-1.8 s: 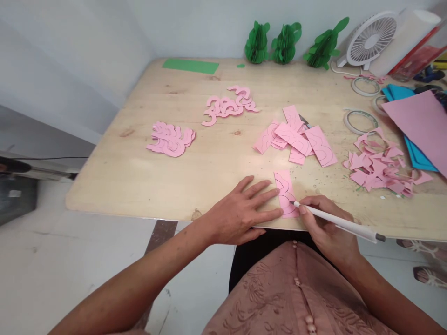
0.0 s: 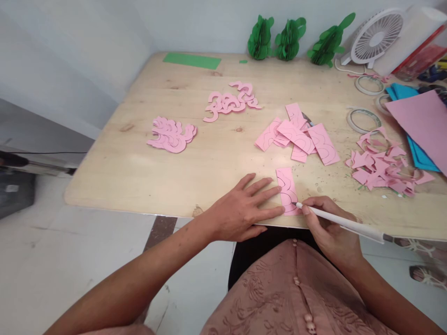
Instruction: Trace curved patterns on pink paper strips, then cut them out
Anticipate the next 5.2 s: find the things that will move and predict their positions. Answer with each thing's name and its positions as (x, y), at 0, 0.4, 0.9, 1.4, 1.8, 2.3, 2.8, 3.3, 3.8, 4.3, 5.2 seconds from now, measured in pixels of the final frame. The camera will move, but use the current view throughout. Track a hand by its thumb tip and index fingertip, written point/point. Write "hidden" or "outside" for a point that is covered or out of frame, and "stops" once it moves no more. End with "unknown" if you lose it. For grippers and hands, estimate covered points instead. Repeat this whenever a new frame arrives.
white pen: (342, 221) (342, 221) (342, 222) (337, 224) (331, 223) (335, 220) (332, 220) (337, 220) (342, 219) (340, 215) (342, 212)
right hand: (306, 207)/(303, 208) (306, 206)/(304, 208) (305, 207)/(304, 209) (301, 210)/(299, 212) (294, 211)/(292, 212) (299, 208)/(296, 210) (297, 208)/(293, 210) (301, 208)/(299, 210) (304, 206)/(302, 208) (304, 201)/(302, 204) (305, 198)/(303, 196)

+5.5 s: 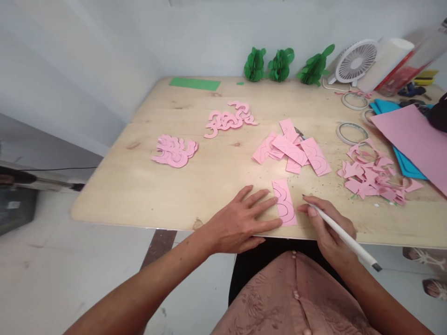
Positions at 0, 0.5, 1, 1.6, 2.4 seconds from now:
white pen: (342, 233) (325, 243) (314, 241) (313, 239) (366, 261)
pink paper strip: (285, 202) (287, 204) (285, 204) (288, 203) (317, 209)
left hand: (264, 239)/(280, 224) (273, 234)/(280, 210) (282, 223)/(287, 216) (280, 226)/(285, 216) (320, 214)/(308, 204)
right hand: (311, 210)/(305, 201) (302, 218)/(294, 205) (293, 214)/(286, 203) (299, 213)/(290, 206) (332, 224)/(325, 210)

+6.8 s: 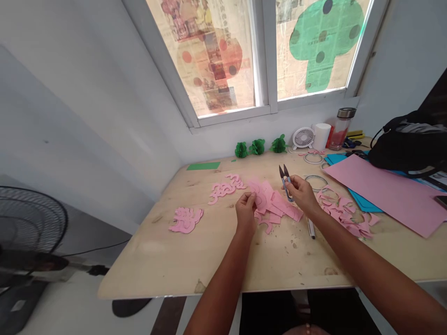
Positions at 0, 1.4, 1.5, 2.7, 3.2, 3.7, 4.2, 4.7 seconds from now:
pink paper strip: (260, 196) (247, 188) (247, 187) (252, 189) stops
black thread snips: (286, 182) (278, 197) (278, 198) (273, 203) stops
left hand: (257, 193)/(254, 200) (250, 188)/(249, 195) (250, 188)/(249, 195) (257, 190)/(260, 193) stops
right hand: (284, 180)/(284, 186) (278, 188)/(270, 195) (277, 189)/(269, 197) (270, 195)/(269, 207) (271, 194)/(269, 205) (271, 194)/(268, 202) (271, 194)/(268, 203) (271, 194)/(270, 206)

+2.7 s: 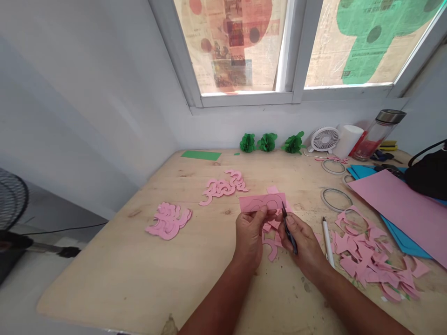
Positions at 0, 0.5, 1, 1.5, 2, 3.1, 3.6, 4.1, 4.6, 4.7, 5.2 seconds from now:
pink paper strip: (263, 203) (263, 204) (263, 204) (263, 204) (263, 204) (264, 204) (259, 207) (255, 208) stops
black thread snips: (288, 228) (289, 227) (289, 227) (289, 227) (289, 226) (287, 219) (283, 219) (280, 221) stops
left hand: (270, 207)/(273, 211) (271, 206)/(274, 208) (271, 207)/(273, 207) (271, 207)/(273, 208) (271, 205)/(275, 210) (268, 204)/(271, 210) (273, 207)/(277, 217) (271, 207)/(272, 218) (273, 209)/(272, 220) stops
right hand: (287, 216)/(282, 231) (288, 215)/(281, 228) (287, 215)/(280, 223) (288, 215)/(280, 225) (288, 215)/(283, 230) (286, 215)/(280, 226) (282, 218)/(281, 231) (279, 222)/(280, 236) (280, 221)/(283, 240) (281, 220)/(283, 241) (282, 219)/(277, 233)

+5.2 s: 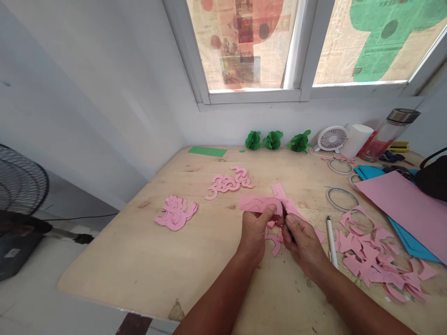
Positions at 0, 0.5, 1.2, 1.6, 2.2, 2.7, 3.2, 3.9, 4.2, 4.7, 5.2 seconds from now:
left hand: (279, 204)/(276, 218) (279, 206)/(276, 217) (274, 203)/(269, 211) (277, 203)/(277, 217) (276, 207)/(274, 221) (277, 207)/(273, 223) (274, 205)/(270, 213) (276, 206)/(273, 213) stops

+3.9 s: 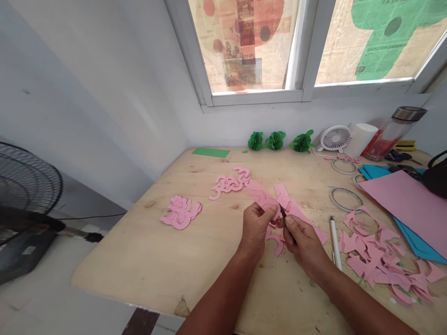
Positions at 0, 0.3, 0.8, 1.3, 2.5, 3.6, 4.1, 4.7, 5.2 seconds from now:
pink paper strip: (263, 196) (263, 196) (265, 197) (266, 197) (283, 205) (276, 199) stops
black thread snips: (286, 220) (285, 219) (286, 220) (286, 220) (301, 213) (291, 231) stops
left hand: (278, 206)/(275, 213) (278, 207)/(275, 214) (279, 207)/(275, 215) (281, 207)/(276, 215) (296, 221)/(288, 226) (280, 204)/(274, 213) stops
right hand: (285, 217)/(281, 230) (285, 216)/(281, 231) (285, 217)/(281, 231) (286, 216)/(280, 230) (291, 216)/(292, 220) (289, 217)/(280, 228) stops

